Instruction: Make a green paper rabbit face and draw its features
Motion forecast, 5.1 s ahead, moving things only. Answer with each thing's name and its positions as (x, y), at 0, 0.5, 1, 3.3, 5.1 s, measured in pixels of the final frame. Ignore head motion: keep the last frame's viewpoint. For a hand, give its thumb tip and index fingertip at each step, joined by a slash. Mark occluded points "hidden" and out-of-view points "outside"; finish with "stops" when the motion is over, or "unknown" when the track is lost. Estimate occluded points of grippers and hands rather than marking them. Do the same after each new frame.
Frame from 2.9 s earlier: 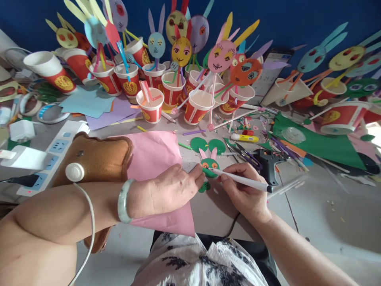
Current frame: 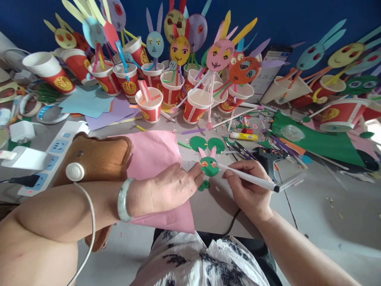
white marker pen with black end: hidden (242, 177) (235, 175) (255, 178) (244, 177)

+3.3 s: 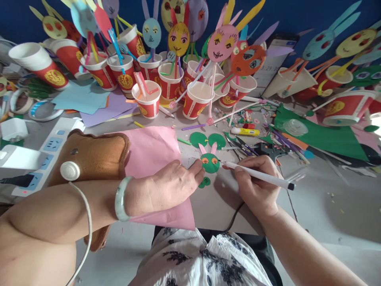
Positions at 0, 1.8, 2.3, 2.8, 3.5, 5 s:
white marker pen with black end: (257, 174) (246, 173) (258, 173) (252, 170) (249, 171) (248, 172)
right hand: (235, 164)/(241, 169) (225, 166)/(231, 167) (237, 165)/(242, 169) (231, 163)/(235, 168) (230, 165)/(235, 169) (228, 165)/(232, 168)

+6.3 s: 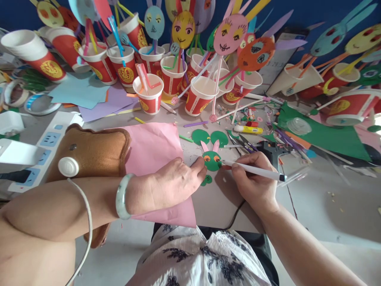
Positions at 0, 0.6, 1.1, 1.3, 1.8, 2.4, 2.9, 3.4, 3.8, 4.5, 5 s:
white marker pen with black end: (254, 170) (253, 169) (264, 173) (272, 177) (266, 176) (265, 175) (253, 171) (247, 168) stops
right hand: (233, 162)/(238, 166) (232, 163)/(237, 167) (240, 165)/(248, 168) (243, 165)/(253, 167) (242, 165)/(251, 167) (240, 165)/(248, 167) (234, 162)/(238, 166) (228, 160)/(232, 165) stops

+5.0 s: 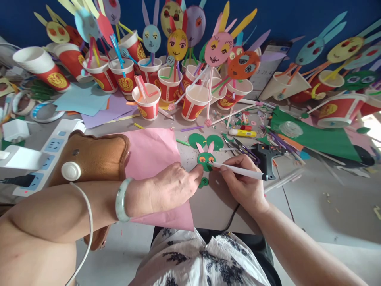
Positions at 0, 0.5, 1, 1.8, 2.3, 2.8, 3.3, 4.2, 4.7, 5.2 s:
white marker pen with black end: (239, 170) (255, 169) (243, 170) (235, 169) (235, 169) (237, 169) (241, 168) (237, 169) (241, 170) (244, 170)
right hand: (221, 164)/(226, 168) (234, 161)/(236, 164) (224, 166)/(229, 168) (220, 167)/(223, 167) (219, 168)/(223, 168) (223, 168)/(227, 170) (225, 166)/(230, 169) (221, 167)/(226, 169) (224, 166)/(230, 169) (227, 167)/(233, 170)

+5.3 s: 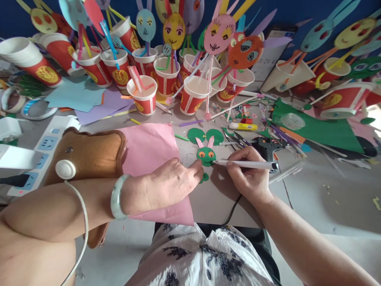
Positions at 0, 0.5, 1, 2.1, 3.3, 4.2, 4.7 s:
white marker pen with black end: (245, 164) (240, 165) (240, 165) (251, 163) (235, 165) stops
right hand: (228, 161)/(233, 164) (225, 161)/(230, 166) (225, 162)/(229, 166) (231, 160)/(235, 163) (220, 163)/(225, 165) stops

